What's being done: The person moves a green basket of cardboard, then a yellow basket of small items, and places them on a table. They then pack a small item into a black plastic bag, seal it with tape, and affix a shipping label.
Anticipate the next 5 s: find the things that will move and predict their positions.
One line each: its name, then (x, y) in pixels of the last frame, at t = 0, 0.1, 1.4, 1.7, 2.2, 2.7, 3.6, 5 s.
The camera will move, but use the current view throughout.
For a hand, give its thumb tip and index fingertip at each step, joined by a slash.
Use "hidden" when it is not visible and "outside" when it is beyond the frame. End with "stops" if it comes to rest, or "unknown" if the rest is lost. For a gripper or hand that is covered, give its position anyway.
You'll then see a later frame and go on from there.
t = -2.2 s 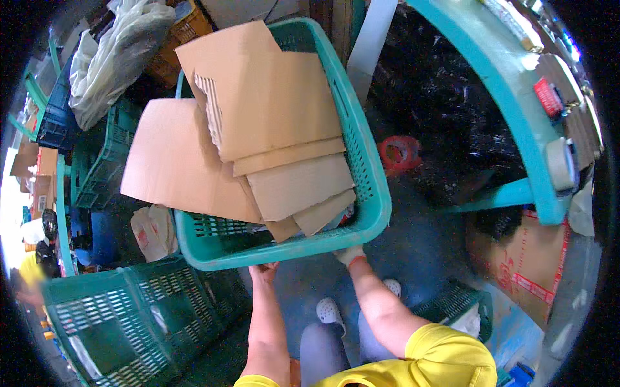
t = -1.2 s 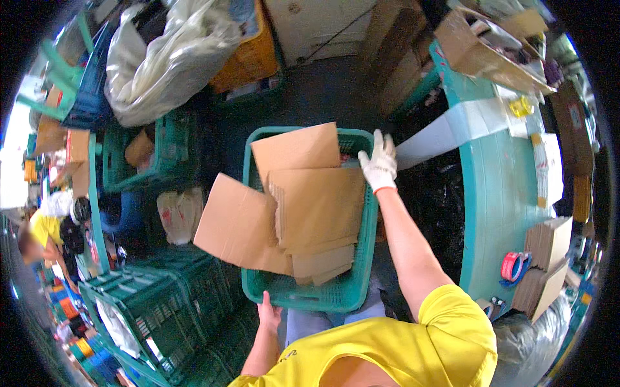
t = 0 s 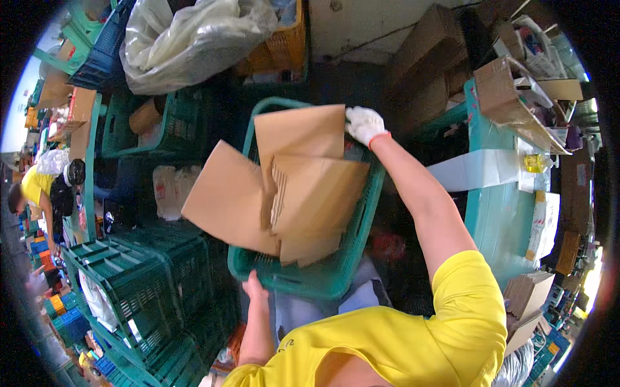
green basket of cardboard: (305, 200) (304, 200) (307, 211) (302, 208) (308, 213) (317, 219) (306, 261) (259, 304)
left hand: (255, 271)/(250, 268) (253, 269)/(248, 266) (241, 277)/(245, 277) (237, 268)/(239, 267) (252, 273)/(254, 273) (299, 277)/(302, 277) (282, 310)/(287, 314) (262, 343)/(261, 345)
right hand: (349, 128)/(351, 122) (345, 124)/(348, 118) (359, 265)/(354, 260) (340, 263)/(352, 257) (349, 270)/(362, 263) (390, 161)/(394, 133) (362, 189)/(364, 177) (258, 279)/(255, 266)

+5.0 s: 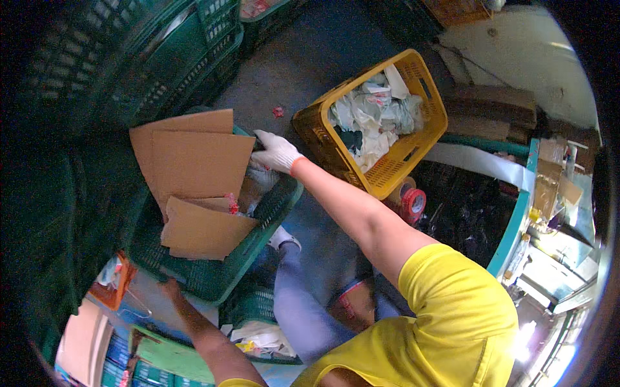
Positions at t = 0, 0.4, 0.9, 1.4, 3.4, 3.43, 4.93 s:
yellow basket of white paper and plastic scraps: (376, 124) (392, 116) (383, 118) (390, 117) (385, 131) (386, 131) (385, 137)
left hand: (170, 273)/(164, 275) (289, 203)/(278, 198) (280, 149)/(290, 150) (293, 136)/(302, 141) (292, 103)/(301, 117) (294, 102)/(301, 115) (290, 125)/(284, 128)
right hand: (257, 157)/(260, 137) (398, 174)/(407, 167) (405, 148)/(405, 151) (407, 149)/(404, 151) (372, 183)/(370, 182) (374, 184)/(372, 183) (369, 194)/(361, 189)

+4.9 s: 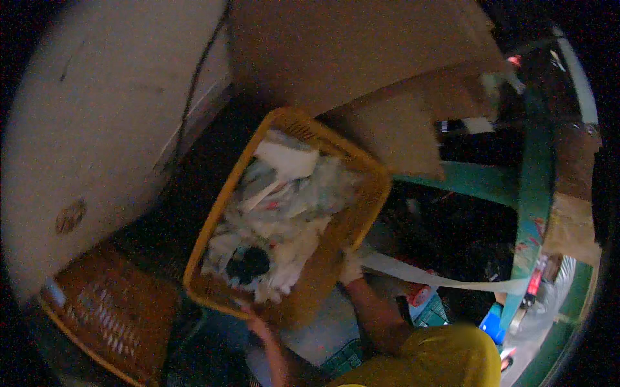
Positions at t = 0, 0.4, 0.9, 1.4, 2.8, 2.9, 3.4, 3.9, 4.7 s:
yellow basket of white paper and plastic scraps: (287, 219) (261, 209) (255, 212) (255, 205) (243, 188) (243, 188) (238, 182) stops
left hand: (252, 305)/(253, 297) (217, 298)/(220, 295) (272, 302)/(281, 297) (266, 271)/(273, 261) (254, 275)/(256, 269) (258, 278)/(263, 272) (237, 341)/(231, 337) (207, 374)/(196, 360) (406, 365)/(398, 355)
right hand: (342, 245)/(334, 241) (296, 257)/(298, 249) (343, 222)/(342, 210) (355, 205)/(345, 197) (320, 203)/(322, 196) (319, 200)/(320, 195) (404, 301)/(403, 291) outside outside

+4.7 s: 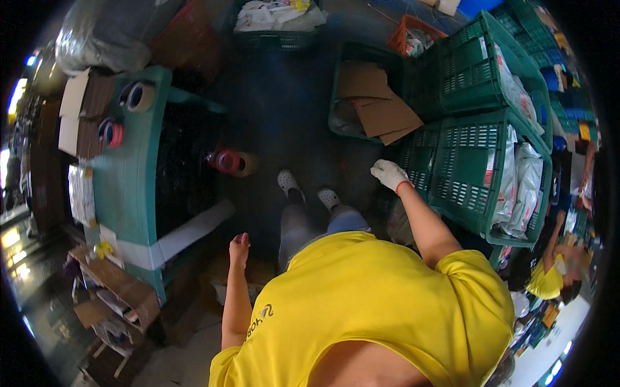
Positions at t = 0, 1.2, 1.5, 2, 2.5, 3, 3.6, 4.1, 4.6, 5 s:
green basket of cardboard: (370, 94) (367, 93) (363, 94) (344, 101) (327, 110) (326, 113) (329, 165) (274, 263) (245, 299) (245, 297)
left hand: (246, 231)/(246, 234) (333, 117)/(323, 113) (330, 116)/(323, 111) (313, 137)/(308, 135) (309, 71)/(304, 58) (313, 53)/(303, 52) (362, 78)/(352, 74) (347, 238)/(351, 233) (303, 301)/(310, 299) (300, 301)/(308, 300)
right hand: (373, 169)/(377, 167) (365, 155)/(363, 156) (358, 149)/(359, 149) (351, 157)/(356, 157) (346, 151)/(349, 158) (348, 148)/(348, 158) (315, 228)/(311, 232) (219, 285)/(218, 282) (194, 295)/(187, 287) (191, 291)/(179, 282)

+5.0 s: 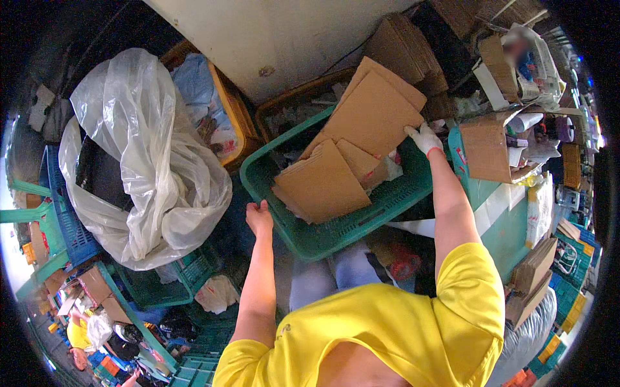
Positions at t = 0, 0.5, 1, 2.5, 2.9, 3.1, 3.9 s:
green basket of cardboard: (337, 179) (342, 167) (344, 151) (327, 149) (340, 161) (352, 152) (346, 113)
left hand: (265, 200)/(257, 206) (265, 190)/(258, 196) (265, 189)/(256, 198) (247, 167)/(239, 172) (268, 140)/(257, 140) (284, 109)/(272, 105) (287, 120)/(280, 113)
right hand: (406, 126)/(422, 122) (411, 120)/(424, 121) (406, 120)/(419, 120) (410, 151)/(415, 149) (416, 205)/(416, 208) (406, 217)/(408, 213) (366, 186)/(371, 188)

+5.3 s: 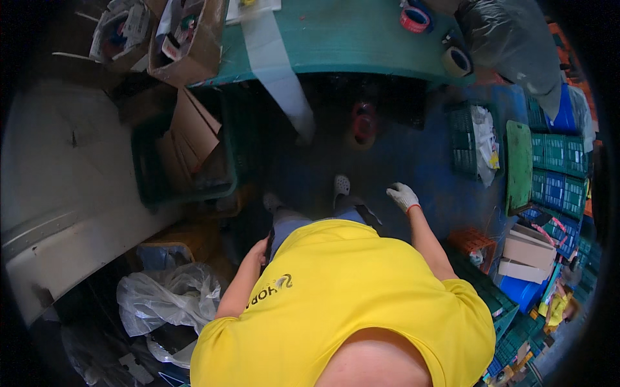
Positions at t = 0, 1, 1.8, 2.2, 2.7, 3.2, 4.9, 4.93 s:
stack of red tape rolls: (363, 112) (363, 112) (363, 112) (363, 112) (363, 112) (363, 109) (427, 106) (428, 102)
stack of red and tan tape rolls: (362, 132) (362, 132) (362, 132) (362, 132) (370, 136) (368, 137) (351, 147) (351, 147)
left hand: (270, 232)/(278, 241) (253, 64)/(243, 54) (359, 164)/(351, 155) (353, 165)/(344, 168) (355, 133)/(357, 135) (365, 127)/(355, 117) (324, 148)/(315, 147) (324, 149)/(314, 148)
right hand: (387, 190)/(391, 185) (408, 104)/(417, 104) (410, 154)/(412, 151) (392, 150)/(396, 146) (386, 135)/(383, 135) (373, 114)/(374, 111) (417, 115)/(420, 114) (419, 110)/(422, 109)

